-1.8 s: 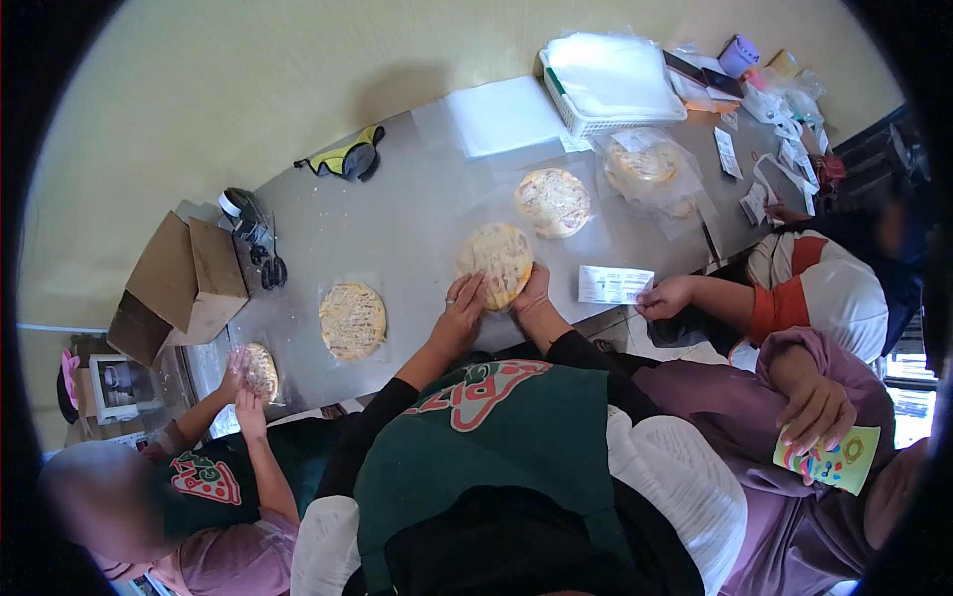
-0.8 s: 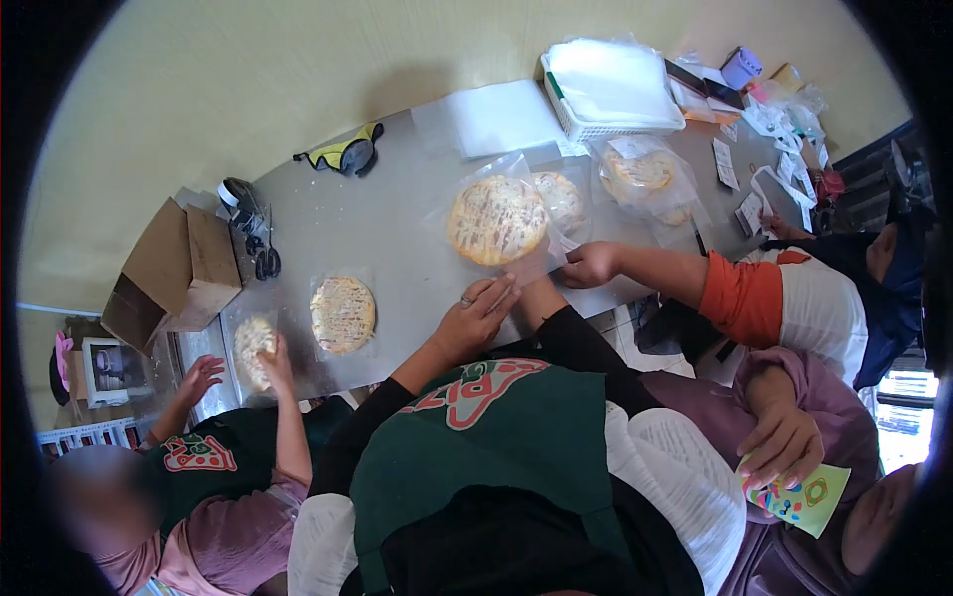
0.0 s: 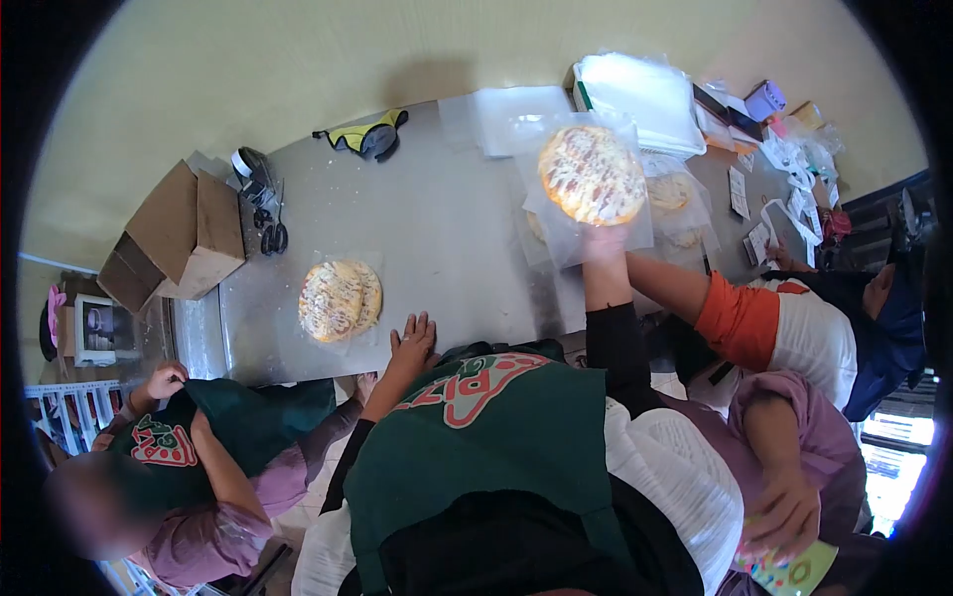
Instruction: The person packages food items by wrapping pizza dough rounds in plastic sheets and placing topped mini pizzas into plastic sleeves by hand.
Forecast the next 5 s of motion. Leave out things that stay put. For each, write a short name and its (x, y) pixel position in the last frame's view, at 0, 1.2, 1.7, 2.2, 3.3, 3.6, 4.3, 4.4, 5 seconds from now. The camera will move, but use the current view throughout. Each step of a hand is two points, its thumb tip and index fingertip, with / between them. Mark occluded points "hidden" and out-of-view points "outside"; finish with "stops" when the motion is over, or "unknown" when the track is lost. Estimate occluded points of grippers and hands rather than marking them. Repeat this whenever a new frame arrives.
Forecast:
clear plastic sleeve: hidden hidden hidden (513, 121) (438, 263) (407, 265) (236, 280) (248, 279) (272, 261)
left hand: (433, 359)/(433, 324) (434, 349)/(432, 325) (429, 354)/(431, 327) (430, 353)/(433, 326) (428, 317)/(425, 291) (363, 305)/(367, 303) (233, 294)/(229, 298) (244, 298)/(242, 298) (263, 288)/(260, 286)

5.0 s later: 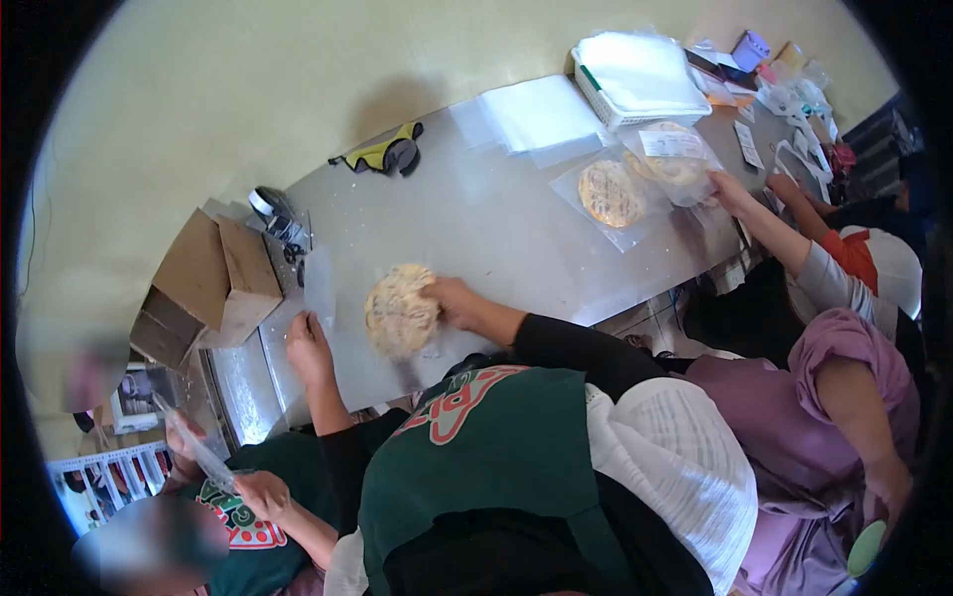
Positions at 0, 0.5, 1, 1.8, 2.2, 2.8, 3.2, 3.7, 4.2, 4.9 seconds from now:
topped mini pizza: (402, 310) (555, 253) (538, 238) (577, 235) (539, 279) (544, 295) (544, 302) (559, 278) (553, 246) (610, 171)
clear plastic sleeve: (317, 286) (391, 284) (483, 266) (479, 228) (475, 214) (513, 220) (524, 225) (548, 253) (553, 249) (611, 181)
left hand: (311, 315)/(307, 314) (386, 269)/(379, 270) (496, 297)/(498, 288) (465, 265)/(466, 240) (464, 248)/(465, 222) (485, 260)/(489, 221) (499, 265)/(500, 218) (529, 284)/(528, 247) (549, 293)/(558, 260) (573, 265)/(593, 244)
right hand: (419, 291)/(411, 287) (586, 244)/(566, 239) (556, 226)/(534, 222) (614, 209)/(584, 200) (587, 238)/(549, 236) (596, 215)/(559, 222) (635, 211)/(610, 214) (587, 251)/(556, 246) (577, 244)/(555, 229) (657, 176)/(634, 151)

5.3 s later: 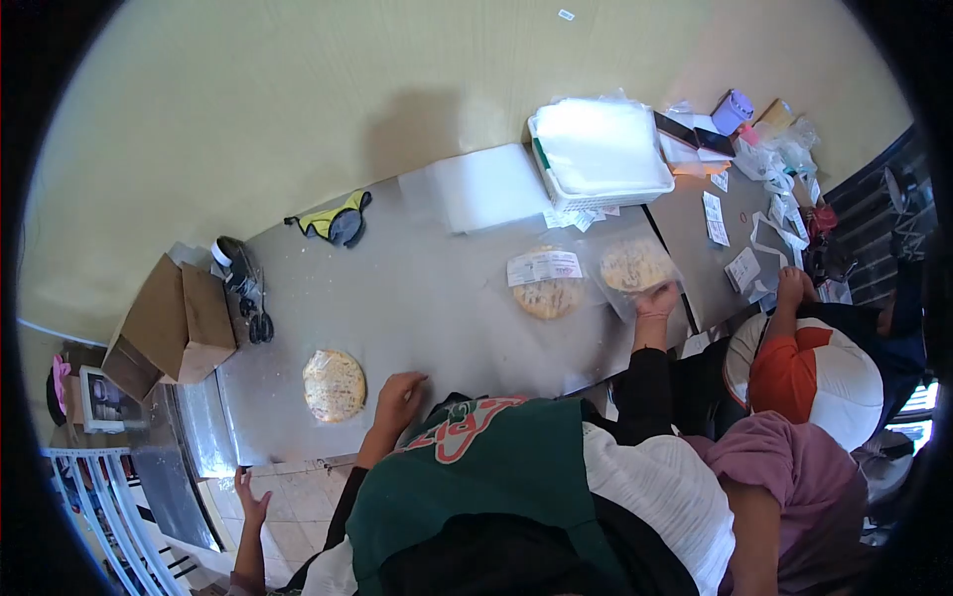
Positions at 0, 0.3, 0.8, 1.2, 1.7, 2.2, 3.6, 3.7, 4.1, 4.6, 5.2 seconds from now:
topped mini pizza: (334, 384) (334, 384) (334, 384) (334, 384) (334, 384) (334, 384) (387, 358) (406, 345) (475, 333) (531, 341) (495, 361)
clear plastic sleeve: hidden hidden (475, 189) (441, 210) (386, 313) (227, 420) (323, 352) (338, 331) (370, 288) (330, 291) (408, 322)
left hand: (420, 389)/(425, 377) (414, 393)/(416, 382) (415, 398)/(415, 386) (403, 379)/(393, 364) (366, 367)/(372, 352) (238, 402)/(241, 415) (324, 371)/(335, 369) (333, 355)/(342, 354) (351, 309)/(338, 300) (323, 321)/(327, 313) (403, 355)/(406, 346)
right hand: (668, 272)/(657, 252) (674, 250)/(690, 246) (482, 226)/(479, 210) (458, 229)/(457, 235) (442, 276)/(430, 282) (365, 358)/(368, 362) (406, 337)/(388, 333) (435, 326)/(408, 321) (519, 321)/(483, 302) (571, 334)/(546, 317) (535, 340)/(504, 334)

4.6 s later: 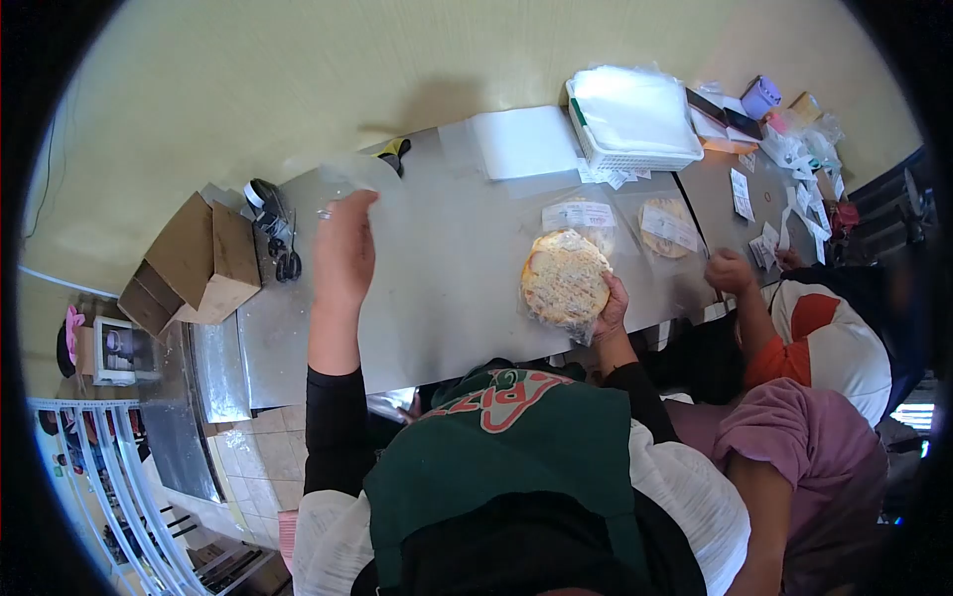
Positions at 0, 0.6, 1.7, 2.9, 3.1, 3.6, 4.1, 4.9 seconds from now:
topped mini pizza: (566, 279) (529, 296) hidden (494, 268) (499, 267) (621, 219) (642, 207) (642, 207)
clear plastic sleeve: (380, 194) (444, 255) (484, 249) (494, 266) (499, 266) (618, 226) (645, 214) (645, 214)
left hand: (370, 219)/(376, 209) (436, 286)/(441, 277) (446, 272)/(447, 242) (484, 330)/(492, 301) (500, 323)/(516, 293) (519, 304)/(536, 274) (488, 290)/(463, 238) (459, 322)/(467, 297)
right hand: (606, 273)/(581, 257) (570, 276)/(539, 270) unknown

